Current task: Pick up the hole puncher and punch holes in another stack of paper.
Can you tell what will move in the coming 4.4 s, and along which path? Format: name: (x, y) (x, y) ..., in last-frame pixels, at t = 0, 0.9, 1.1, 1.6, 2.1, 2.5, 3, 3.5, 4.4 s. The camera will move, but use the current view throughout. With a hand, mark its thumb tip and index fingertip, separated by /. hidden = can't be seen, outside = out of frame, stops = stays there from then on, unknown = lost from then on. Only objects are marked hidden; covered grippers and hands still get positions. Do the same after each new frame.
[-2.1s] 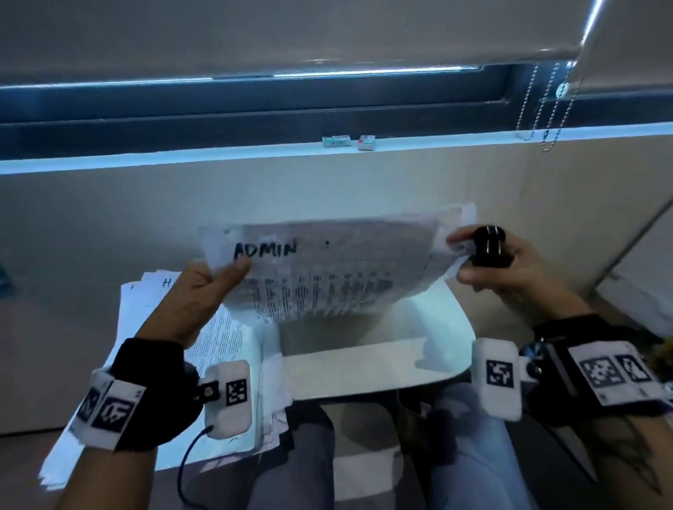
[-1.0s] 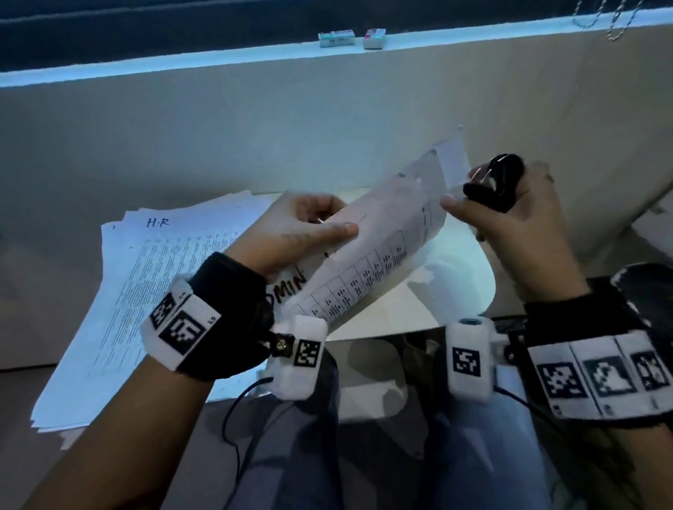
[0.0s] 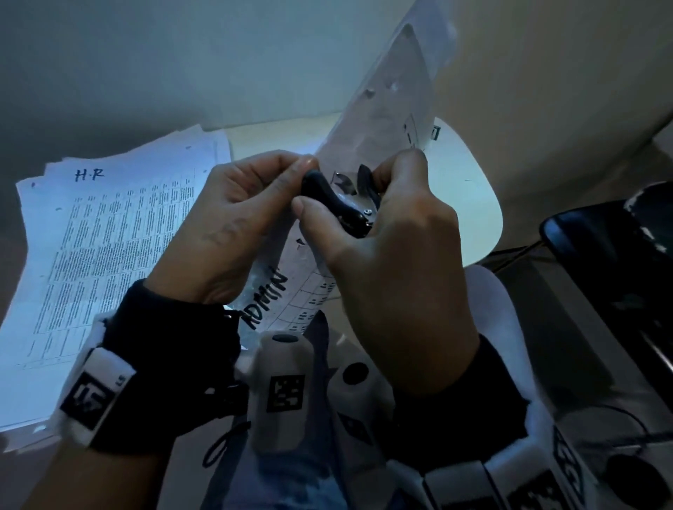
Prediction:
printed sheets marked ADMIN: (342, 174) (334, 168) (331, 169) (326, 191) (326, 199) (328, 190) (335, 191) (330, 185) (334, 194)
black claw staple remover: (342, 202) (352, 204) (351, 205) (369, 201) (334, 235) (335, 225) (333, 226) (332, 226) (359, 225)
left hand: (313, 170)/(333, 185) (311, 179)/(341, 197) (314, 181)/(342, 197) (329, 175)/(319, 187) (325, 171)/(317, 183) (327, 166)/(320, 184) (317, 167)/(316, 180) (315, 163)/(309, 183) (338, 185)/(329, 198)
right hand: (280, 188)/(353, 179) (298, 200)/(354, 194) (301, 196)/(353, 194) (337, 186)/(370, 200) (285, 230)/(344, 216) (285, 216)/(346, 210) (283, 213)/(344, 214) (278, 215)/(341, 207) (321, 214)/(356, 220)

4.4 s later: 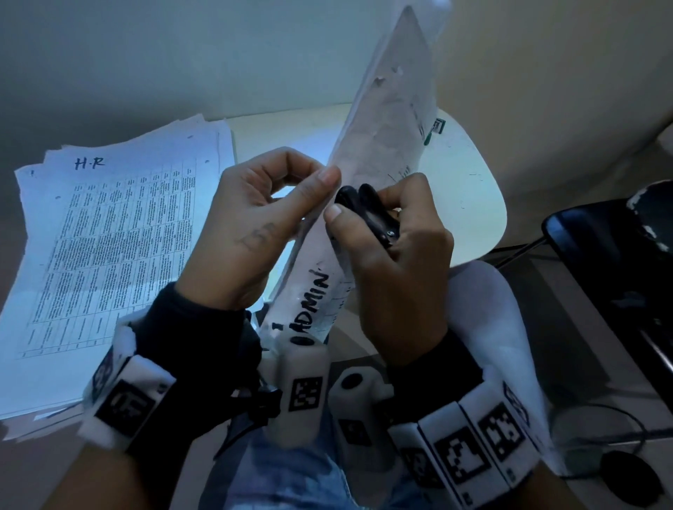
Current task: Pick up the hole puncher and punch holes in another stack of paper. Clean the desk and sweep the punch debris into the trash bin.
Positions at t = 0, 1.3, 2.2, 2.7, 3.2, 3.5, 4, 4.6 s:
printed sheets marked ADMIN: (352, 174) (281, 93) outside (137, 252) (158, 282) stops
black claw staple remover: (369, 213) (437, 192) (420, 192) (416, 191) (415, 194) (426, 193) (466, 144) (448, 152)
left hand: (346, 174)/(336, 188) outside/(207, 69) outside (77, 205)/(49, 193) (280, 179)/(257, 166) (354, 249)/(329, 200) stops
right hand: (328, 204)/(363, 211) (380, 71)/outside outside (395, 200)/(417, 174) (406, 214)/(421, 186) (412, 222)/(424, 196) (433, 158)/(456, 164) (443, 137)/(455, 147)

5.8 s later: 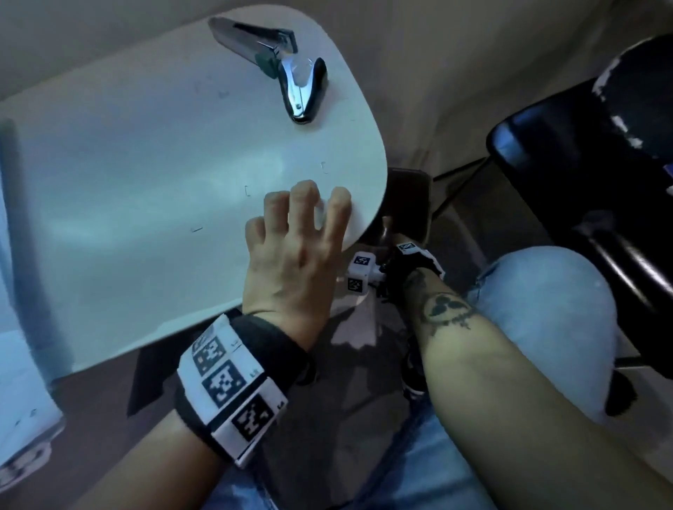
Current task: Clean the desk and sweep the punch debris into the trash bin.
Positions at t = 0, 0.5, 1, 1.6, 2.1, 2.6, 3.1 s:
small gray trash bin: (405, 205) (403, 211) (401, 218) (381, 240) (381, 256) (388, 274) (395, 257)

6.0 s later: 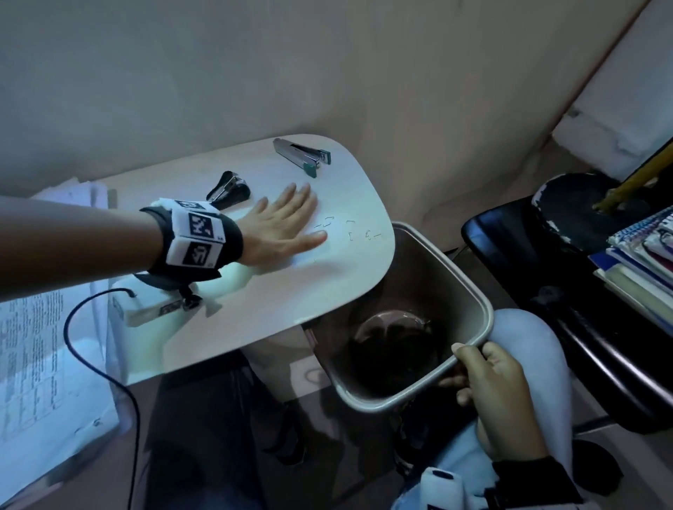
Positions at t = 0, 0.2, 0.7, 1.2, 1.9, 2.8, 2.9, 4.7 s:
small gray trash bin: (405, 321) (403, 320) (414, 309) (426, 313) (431, 292) (373, 318) (362, 329) (396, 284)
loose staple debris: (345, 228) (370, 233) (366, 238) hidden hidden hidden hidden hidden
left hand: (321, 233)/(311, 192) (370, 262)/(357, 214) (353, 273)/(309, 232) (438, 282)/(416, 230) (393, 181)/(354, 151) (287, 274)/(249, 234) (295, 275)/(252, 234) (295, 277)/(253, 244)
right hand: (454, 345)/(455, 360) (450, 343)/(453, 358) (458, 338)/(460, 349) (456, 331)/(461, 346) (475, 317)/(479, 331) (412, 329)/(416, 342) (403, 338)/(406, 351) (417, 276)/(419, 276)

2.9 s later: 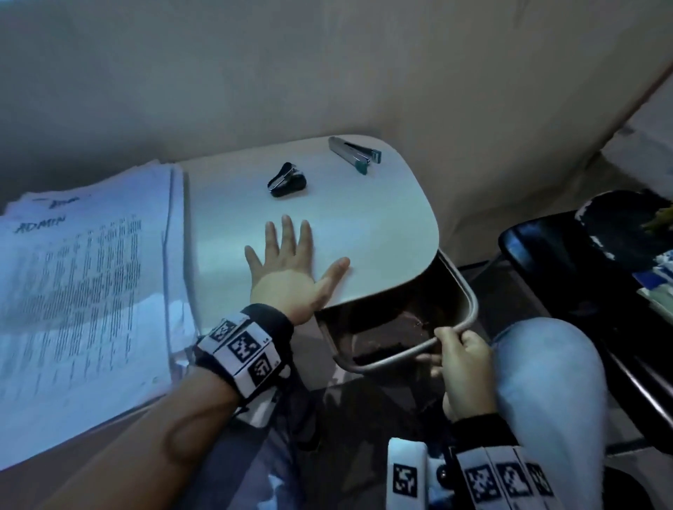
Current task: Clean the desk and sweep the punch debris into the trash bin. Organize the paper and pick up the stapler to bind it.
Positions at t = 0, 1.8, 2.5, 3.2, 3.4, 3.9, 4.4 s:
printed sheets marked ADMIN: (89, 294) (89, 294) (89, 294) (152, 281) (165, 282) (219, 260) (204, 133)
paper stack marked H-R: (179, 284) (179, 284) (179, 284) (181, 237) (185, 226) (32, 202) outside
small gray trash bin: (400, 318) (430, 285) hidden hidden hidden hidden hidden
left hand: (345, 259)/(307, 220) (345, 261)/(306, 230) (318, 262)/(315, 245) (8, 291)/outside (45, 306)/(18, 315) (99, 292)/(101, 252) outside
right hand: (438, 330)/(441, 342) (451, 278)/(453, 279) (322, 255)/(333, 219) (140, 268)/(195, 260) (145, 274)/(184, 270) (212, 250)/(210, 236) (192, 106)/(218, 58)

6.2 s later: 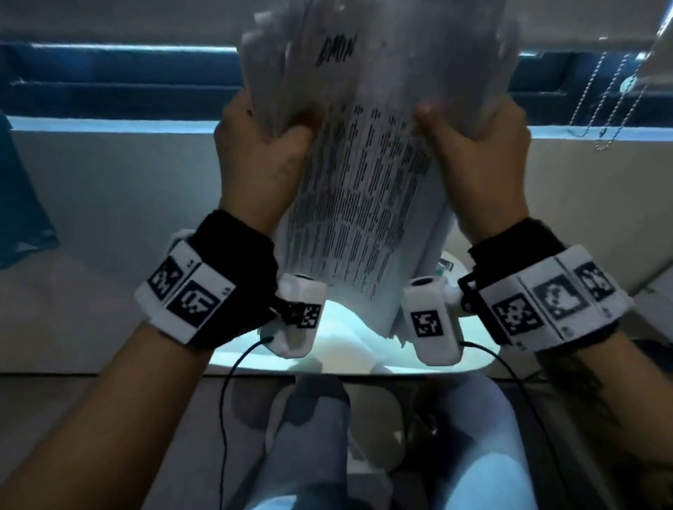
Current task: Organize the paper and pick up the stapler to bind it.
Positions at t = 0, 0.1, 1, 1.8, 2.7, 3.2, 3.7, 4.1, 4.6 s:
printed sheets marked ADMIN: (366, 195) (363, 220) (355, 240) (299, 328) (310, 343) (316, 332) (377, 188) (361, 219) (372, 211)
paper stack marked H-R: (258, 79) (245, 112) (242, 151) (229, 285) (229, 301) (250, 264) (275, 71) (249, 130) (494, 94)
left hand: (324, 102)/(310, 98) (322, 143)/(314, 132) (314, 279)/(309, 277) (244, 322)/(245, 326) (249, 381)/(282, 378) (267, 357)/(267, 341) (307, 240)/(297, 207) (323, 262)/(312, 238) (321, 57)/(298, 57)
right hand: (420, 98)/(437, 80) (423, 139)/(446, 109) (400, 316)/(405, 301) (381, 343)/(383, 363) (398, 363)/(387, 345) (375, 371)/(370, 353) (423, 203)/(430, 172) (403, 229)/(407, 235) (418, 152)/(501, 68)

